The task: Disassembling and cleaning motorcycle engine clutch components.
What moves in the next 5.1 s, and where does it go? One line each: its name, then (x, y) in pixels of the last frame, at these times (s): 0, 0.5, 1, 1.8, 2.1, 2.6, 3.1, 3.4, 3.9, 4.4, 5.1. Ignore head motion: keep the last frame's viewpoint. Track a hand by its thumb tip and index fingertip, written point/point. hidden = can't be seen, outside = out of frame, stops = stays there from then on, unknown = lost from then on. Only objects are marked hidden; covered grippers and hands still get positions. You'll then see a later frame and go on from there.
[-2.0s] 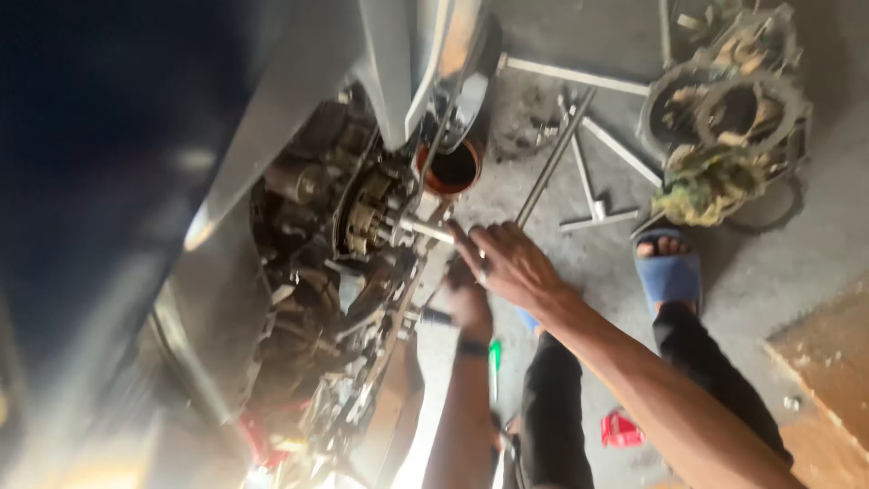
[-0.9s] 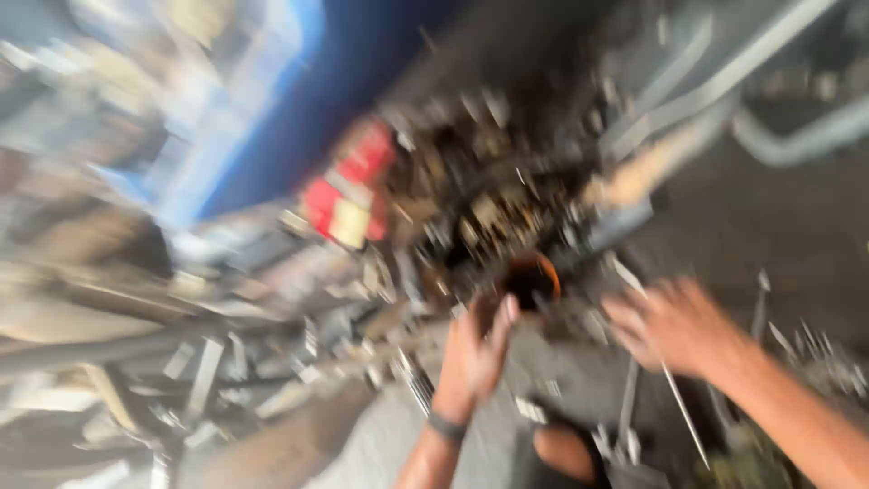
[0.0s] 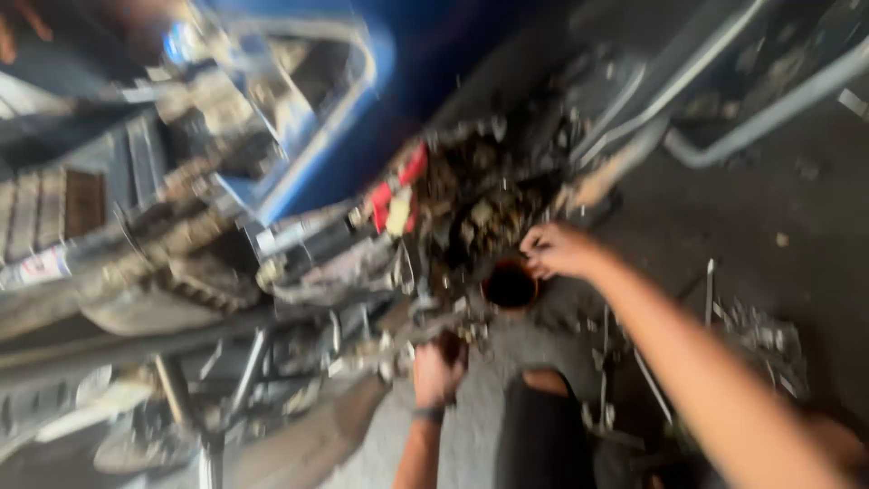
left hand: (463, 347)/(451, 346) (467, 351)/(459, 352) (476, 319)/(489, 315) (446, 262)/(478, 255) (450, 261)/(481, 251) (444, 261)/(482, 250) (447, 257)/(485, 244) (445, 253)/(480, 238) (447, 259)/(477, 248) (443, 260)/(478, 247) (443, 257)/(471, 243)
right hand: (529, 269)/(525, 265) (494, 249)/(507, 245) (504, 253)/(507, 245) (495, 259)/(500, 244) (495, 258)/(503, 247) (495, 258)/(497, 247) (492, 257)/(495, 239) (491, 256)/(495, 242) (484, 254)/(496, 243) (485, 255)/(498, 244) (481, 252)/(499, 250)

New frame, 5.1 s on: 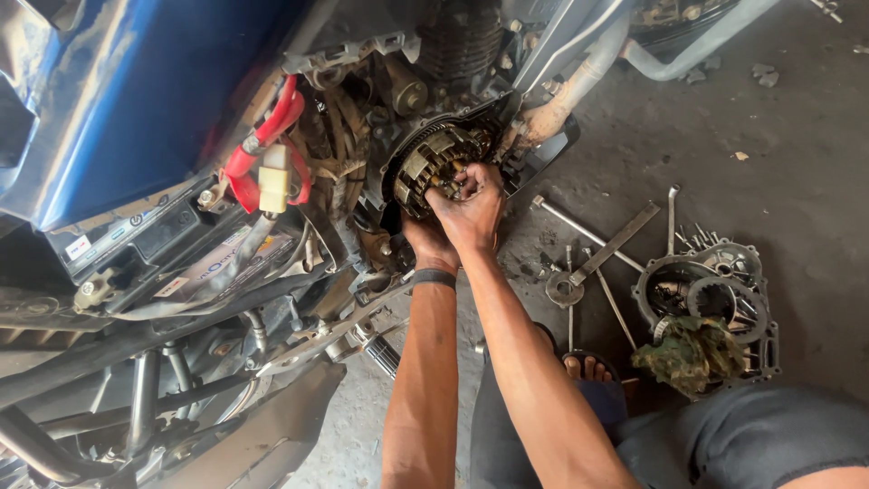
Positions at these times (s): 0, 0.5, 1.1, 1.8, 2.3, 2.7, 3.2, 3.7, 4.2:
left hand: (396, 202)/(426, 181) (393, 203)/(434, 179) (386, 207)/(433, 185) (402, 212)/(433, 188) (404, 215)/(434, 192) (406, 216)/(447, 195) (417, 214)/(445, 201) (395, 213)/(425, 185) (391, 208)/(430, 177)
right hand: (438, 190)/(459, 185) (434, 190)/(452, 180) (434, 196)/(448, 182) (440, 201)/(456, 186) (442, 201)/(463, 191) (454, 206)/(458, 195) (455, 194)/(458, 188) (448, 198)/(454, 191) (450, 191)/(454, 182)

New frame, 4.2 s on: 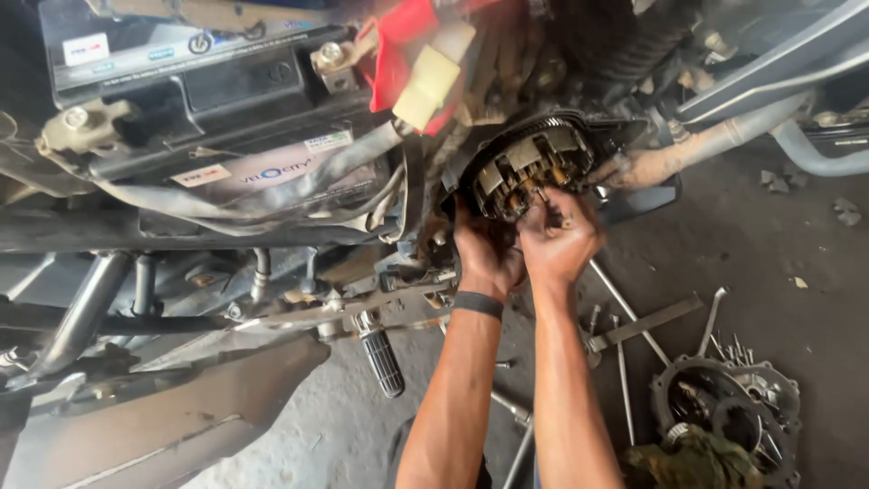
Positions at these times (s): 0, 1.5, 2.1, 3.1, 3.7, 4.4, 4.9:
splined clutch hub with posts: (532, 177) (578, 198) (572, 242) (554, 318) (685, 394) (722, 379) (722, 379)
clutch pressure plate with four spring cups: hidden (655, 199) (590, 254) (543, 344) (676, 403) (728, 447) (728, 447)
clutch centre nut and washers: hidden hidden hidden hidden hidden (550, 296) (629, 365)
left hand: (455, 185)/(507, 170) (612, 201)/(598, 217) (515, 229)/(538, 226) (489, 266)/(577, 259) (555, 300)/(571, 304) (504, 279)/(544, 263) (573, 310)/(571, 314)
right hand: (539, 191)/(549, 183) (543, 227)/(543, 210) (560, 241)/(565, 234) (582, 365)/(558, 325) (667, 403)/(690, 397) (582, 330)/(586, 299) (595, 355)/(587, 342)

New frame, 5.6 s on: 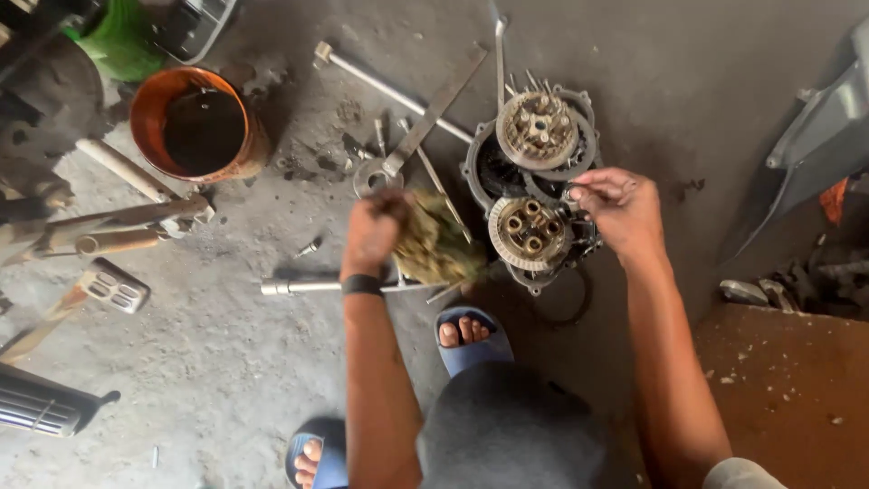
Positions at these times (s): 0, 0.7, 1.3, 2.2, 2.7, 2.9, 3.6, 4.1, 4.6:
oily yellow-green rag: (432, 239) (423, 197) (427, 192) (510, 154) (490, 176) (535, 173) (469, 155) (499, 166) (459, 161)
clutch centre nut and washers: (572, 194) (588, 211) hidden hidden hidden hidden hidden hidden hidden
dark clutch friction plates: hidden hidden (535, 169) (468, 108) (482, 118) (521, 94) (471, 58) (522, 66) (492, 38)
dark clutch friction plate: (561, 152) (561, 152) (569, 166) (619, 157) (682, 149) (602, 115) (643, 170) (574, 71) (609, 71)
toothed steel clutch ring: hidden hidden hidden hidden hidden (530, 122) (579, 166) stops
left hand: (401, 201)/(404, 197) (417, 187)/(435, 164) (492, 189)/(501, 178) (435, 124)/(432, 116) (441, 129)/(432, 127) (481, 125)/(471, 103) (449, 109)/(458, 95) (475, 106)/(477, 94) (462, 91)/(459, 84)
right hand: (574, 194)/(575, 182) (589, 209)/(591, 200) (591, 202)/(583, 180) (662, 144)/(637, 137) (698, 133)/(682, 133) (611, 106)/(600, 113) (635, 156)/(639, 158) (594, 55)/(595, 52) (646, 44)/(640, 55)

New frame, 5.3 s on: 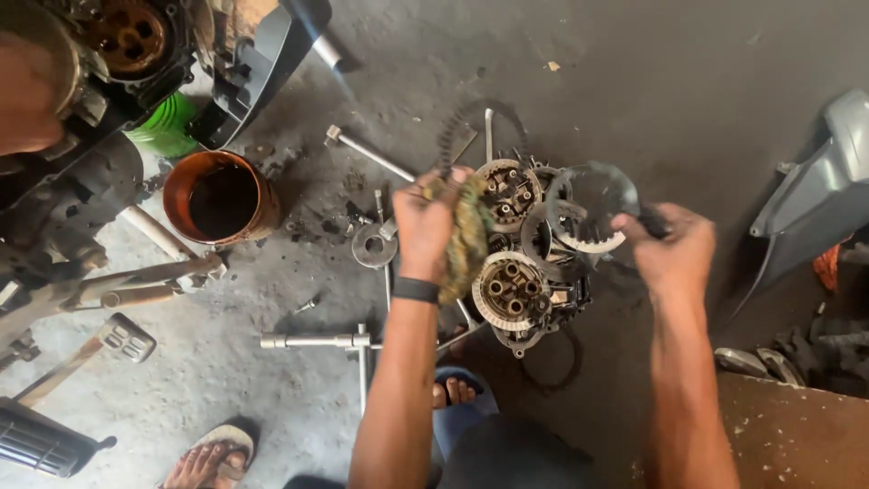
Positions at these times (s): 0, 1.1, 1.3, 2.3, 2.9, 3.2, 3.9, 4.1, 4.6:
clutch pressure plate with four spring cups: (512, 289) (512, 289) (512, 289) (496, 275) (489, 250) (505, 211) (494, 180) (495, 176) (451, 179)
oily yellow-green rag: (464, 234) (430, 261) (418, 286) (451, 295) (447, 292) (439, 268) (415, 287) (419, 286) (448, 282)
dark clutch friction plates: (482, 152) (716, 267) (640, 342) (548, 370) stops
dark clutch friction plate: (606, 211) (716, 267) (640, 342) (548, 370) stops
toothed steel clutch ring: (592, 208) (546, 248) stops
left hand: (464, 170)/(471, 169) (457, 210)/(454, 198) (482, 250)/(460, 248) (495, 275)/(476, 239) (454, 255)/(462, 230) (462, 220)/(457, 194) (489, 200)/(479, 186) (485, 195)/(472, 178) (441, 198)/(446, 181)
right hand: (616, 216)/(628, 211) (716, 268)/(722, 249) (654, 333)/(649, 319) (563, 293)/(566, 282) (541, 257)/(541, 236) (530, 221)/(533, 199) (518, 204)/(531, 179) (520, 198)/(535, 173) (474, 182)/(473, 168)

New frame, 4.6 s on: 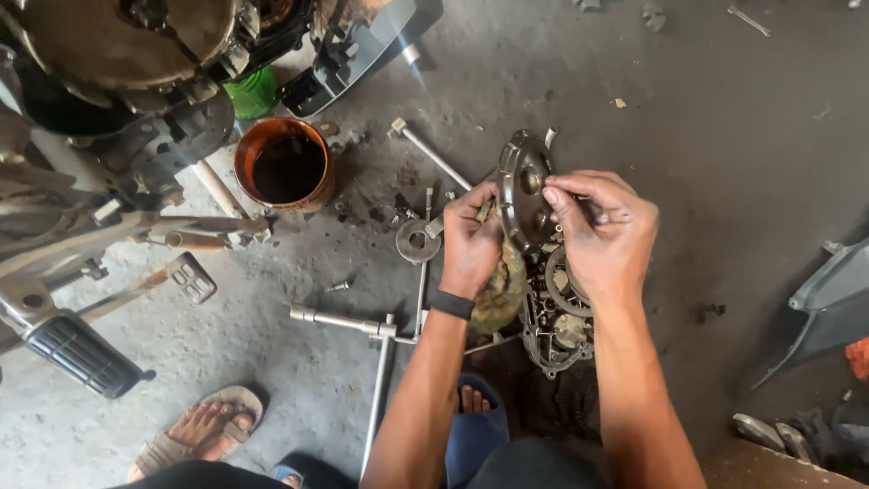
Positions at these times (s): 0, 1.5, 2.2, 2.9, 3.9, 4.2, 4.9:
clutch pressure plate with four spring cups: (525, 187) (501, 197) (498, 197) (484, 195) (470, 214) (476, 212) (541, 205)
oily yellow-green rag: (500, 288) (472, 297) (480, 289) (443, 271) (460, 284) (465, 285) (450, 238)
small flanged clutch push rod: (540, 183) (519, 197) (518, 197) (496, 198) hidden hidden (451, 180)
left hand: (510, 204)/(520, 188) (492, 204)/(495, 196) (492, 204)/(495, 193) (470, 198)/(476, 194) (446, 217)/(444, 195) (444, 216)/(450, 202) (440, 182)/(444, 180)
right hand: (553, 193)/(557, 180) (511, 212)/(518, 176) (527, 203)/(526, 179) (508, 205)/(508, 188) (497, 194)/(481, 186) (510, 192)/(495, 186) (564, 190)/(525, 187)

